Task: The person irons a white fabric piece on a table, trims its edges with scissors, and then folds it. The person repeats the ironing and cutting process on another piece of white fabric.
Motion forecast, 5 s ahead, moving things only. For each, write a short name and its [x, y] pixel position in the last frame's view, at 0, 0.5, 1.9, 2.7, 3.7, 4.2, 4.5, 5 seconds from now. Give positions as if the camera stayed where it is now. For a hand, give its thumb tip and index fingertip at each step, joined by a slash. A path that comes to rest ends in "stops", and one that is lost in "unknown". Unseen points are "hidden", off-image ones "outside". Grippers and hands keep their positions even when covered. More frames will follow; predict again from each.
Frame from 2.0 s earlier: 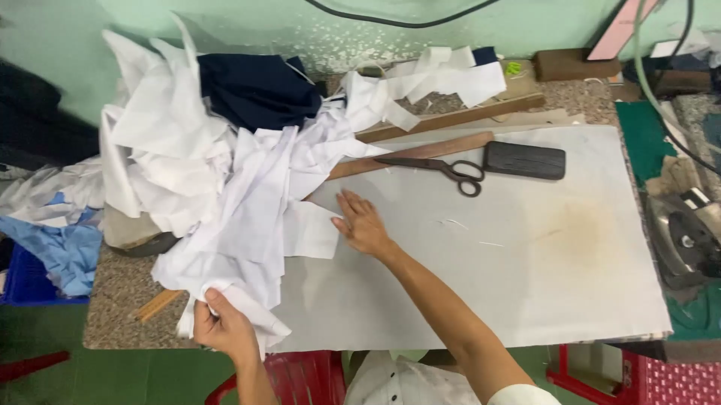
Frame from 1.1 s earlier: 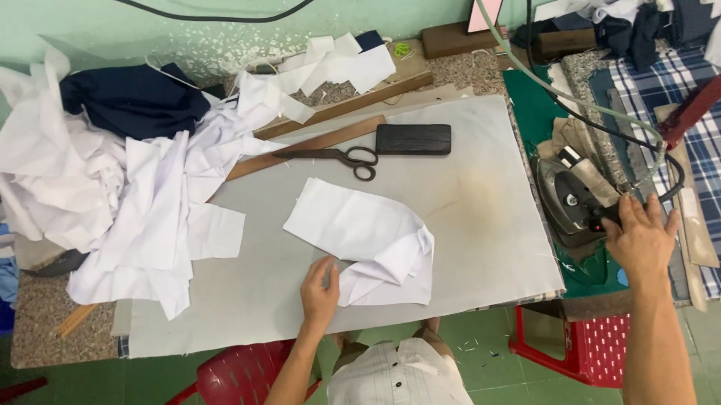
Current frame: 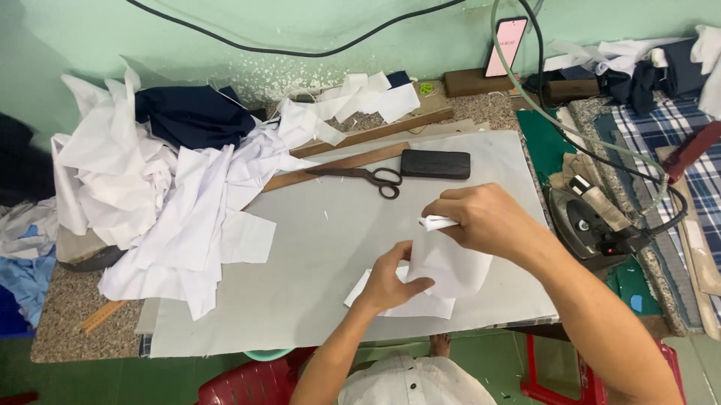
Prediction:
white fabric sleeve piece: [445, 270] [394, 181] [355, 235] [370, 238] [374, 255] [376, 258] [373, 262] [374, 269]
left hand: [433, 282]/[421, 249] [267, 217]/[275, 201] [478, 383]/[486, 381] [325, 237]/[334, 222] [308, 300]/[299, 295] [273, 287]/[262, 303] [263, 296]/[244, 300] [342, 287]/[330, 266]
right hand: [440, 227]/[434, 221] [500, 152]/[508, 146] [455, 225]/[452, 223] [473, 256]/[468, 253] [421, 257]/[438, 236] [464, 290]/[450, 269] [481, 287]/[478, 288] [414, 267]/[433, 247]

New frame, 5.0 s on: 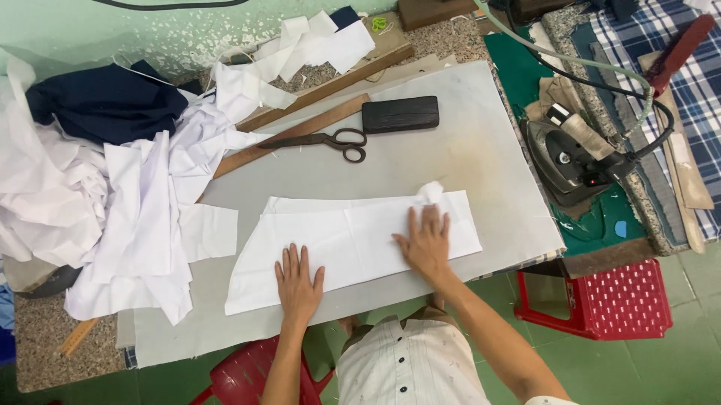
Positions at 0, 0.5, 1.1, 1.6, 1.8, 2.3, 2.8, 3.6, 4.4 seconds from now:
white fabric sleeve piece: [351, 244] [357, 243] [354, 241] [355, 241] [351, 240] [348, 238] [313, 229] [317, 245] [340, 238]
steam iron: [570, 154] [570, 154] [570, 154] [570, 154] [571, 152] [554, 149] [294, 257] [282, 210] [382, 215]
left hand: [321, 267]/[305, 248] [298, 254]/[288, 254] [314, 244]/[303, 238] [427, 229]/[407, 202] [518, 258]/[508, 226] [347, 252]/[327, 231] [195, 336]/[162, 335] [281, 246]/[251, 233] [308, 235]/[283, 216]
right hand: [394, 233]/[411, 209] [405, 240]/[410, 217] [393, 247]/[393, 229] [594, 171]/[598, 150] [611, 168]/[606, 140] [536, 145]/[555, 129] [271, 282]/[283, 263] [249, 208]/[271, 199] [355, 203]/[379, 206]

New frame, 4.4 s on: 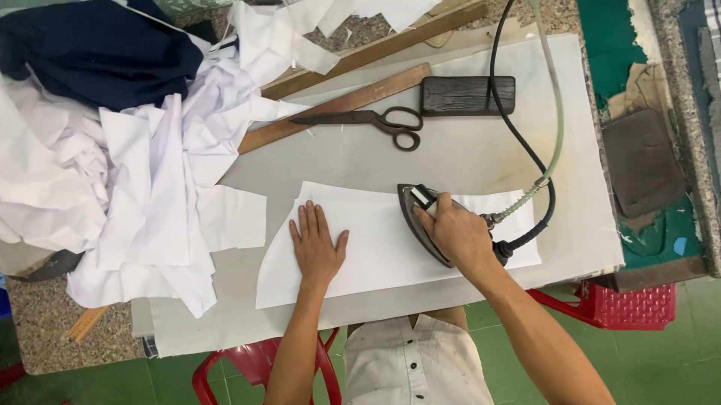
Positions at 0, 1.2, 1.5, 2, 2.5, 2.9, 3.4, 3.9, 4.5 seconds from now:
white fabric sleeve piece: [389, 242] [404, 241] [402, 243] [400, 245] [402, 243] [404, 245] [406, 242] [401, 237] [409, 235]
steam iron: [444, 225] [672, 169] [665, 172] stops
left hand: [347, 231]/[319, 207] [319, 249]/[302, 240] [291, 227]/[287, 222] [296, 211]/[292, 214] [297, 215]/[294, 219] [310, 215]/[305, 209] [306, 208]/[302, 208] [286, 226]/[272, 217] [296, 269]/[288, 275]
right hand: [417, 212]/[442, 215] [669, 208]/[716, 161] [563, 202]/[565, 195] [508, 199]/[513, 197] [516, 208]/[522, 208] [517, 213]/[523, 213] [520, 211]/[524, 212] [517, 255]/[518, 245] [543, 255]/[536, 252]

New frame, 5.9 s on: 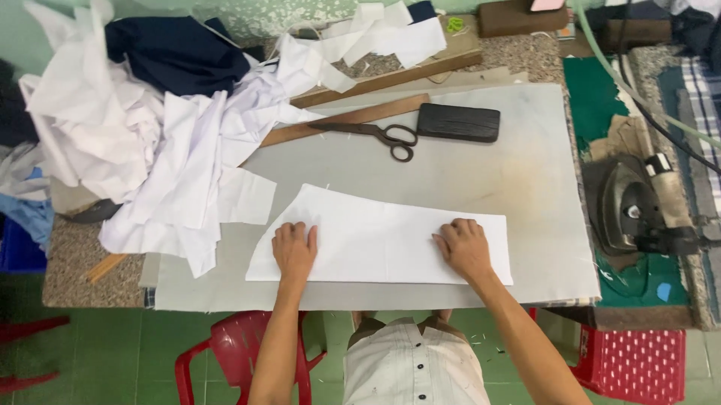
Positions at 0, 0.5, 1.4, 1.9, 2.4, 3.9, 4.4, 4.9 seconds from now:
black rectangular block: [458, 123] [458, 123] [458, 123] [458, 123] [458, 123] [461, 127] [470, 132] [445, 195]
left hand: [315, 229]/[303, 227] [340, 241]/[327, 237] [332, 217]/[320, 212] [332, 218]/[325, 210] [421, 252]/[413, 241] [469, 151]/[487, 128] [483, 147]/[485, 117] [455, 210]/[447, 182]
right hand: [437, 237]/[445, 230] [412, 252]/[416, 246] [395, 239]/[400, 235] [529, 234]/[538, 236] [466, 249]/[470, 245] [646, 197]/[674, 173] [645, 189]/[663, 180] [644, 186]/[665, 173]

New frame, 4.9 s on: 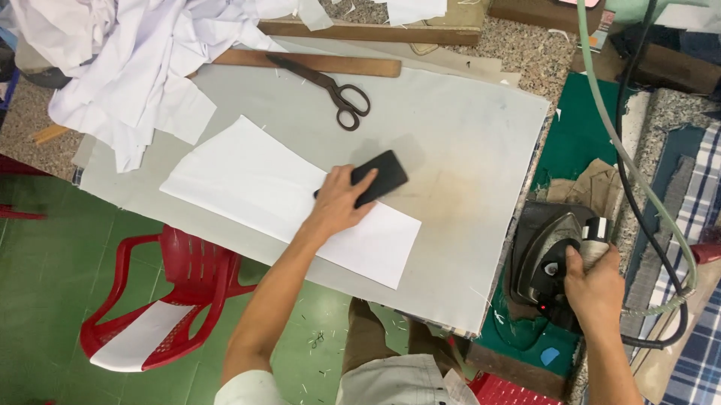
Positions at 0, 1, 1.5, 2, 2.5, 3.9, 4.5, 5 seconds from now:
black rectangular block: [364, 183] [259, 173] stops
large tailor's scissors: [329, 84] [351, 118] [385, 306] [373, 302] [370, 306] [409, 131] stops
left hand: [374, 202]/[375, 170] [348, 255]/[343, 249] [344, 252]/[340, 249] [341, 253]/[339, 248] [342, 254]/[340, 249] [348, 262]/[349, 257] [401, 281]/[386, 272] [400, 303]/[384, 298]
right hand: [573, 251]/[607, 247] [364, 152]/[366, 127] [391, 341]/[397, 340] [376, 340]/[379, 337] [371, 342]/[373, 345] [422, 172]/[420, 153] [532, 297]/[582, 284] [581, 252]/[589, 253]

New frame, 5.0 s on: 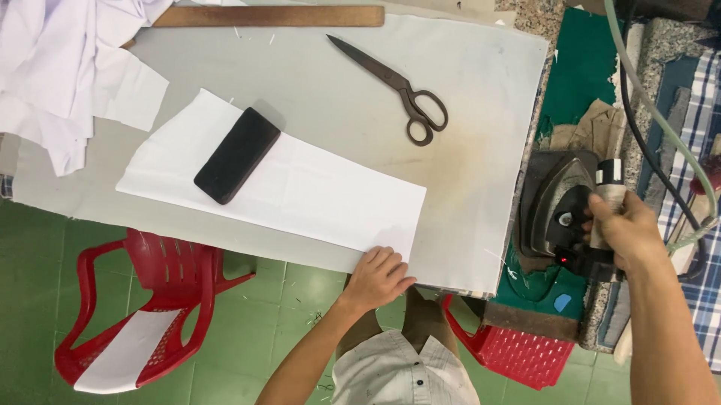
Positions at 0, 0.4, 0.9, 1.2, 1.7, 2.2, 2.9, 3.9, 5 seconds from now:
white fabric sleeve piece: [282, 183] [256, 187] [256, 187] [256, 187] [256, 187] [256, 187] [259, 181] [251, 171] [245, 166]
steam iron: [580, 216] [446, 191] [304, 211] [346, 226] [404, 261] [545, 265] [337, 212] [248, 213] [225, 204]
black rectangular block: [237, 155] [236, 150] [230, 163] [243, 172] [283, 188] [411, 244] [408, 254] stops
left hand: [417, 275]/[399, 272] [266, 167]/[235, 136] [240, 185]/[234, 149] [253, 193]/[251, 158] [293, 209]/[289, 176] [421, 267]/[415, 234] [259, 191]/[242, 167] [151, 169]/[134, 150] [161, 201]/[145, 178]
right hand: [593, 196]/[598, 196] [421, 203]/[445, 182] [274, 240]/[280, 213] [320, 252]/[327, 226] [380, 283]/[390, 256] [528, 269]/[549, 237] [315, 217]/[328, 189] [228, 226]/[244, 211] [204, 214]/[229, 195]

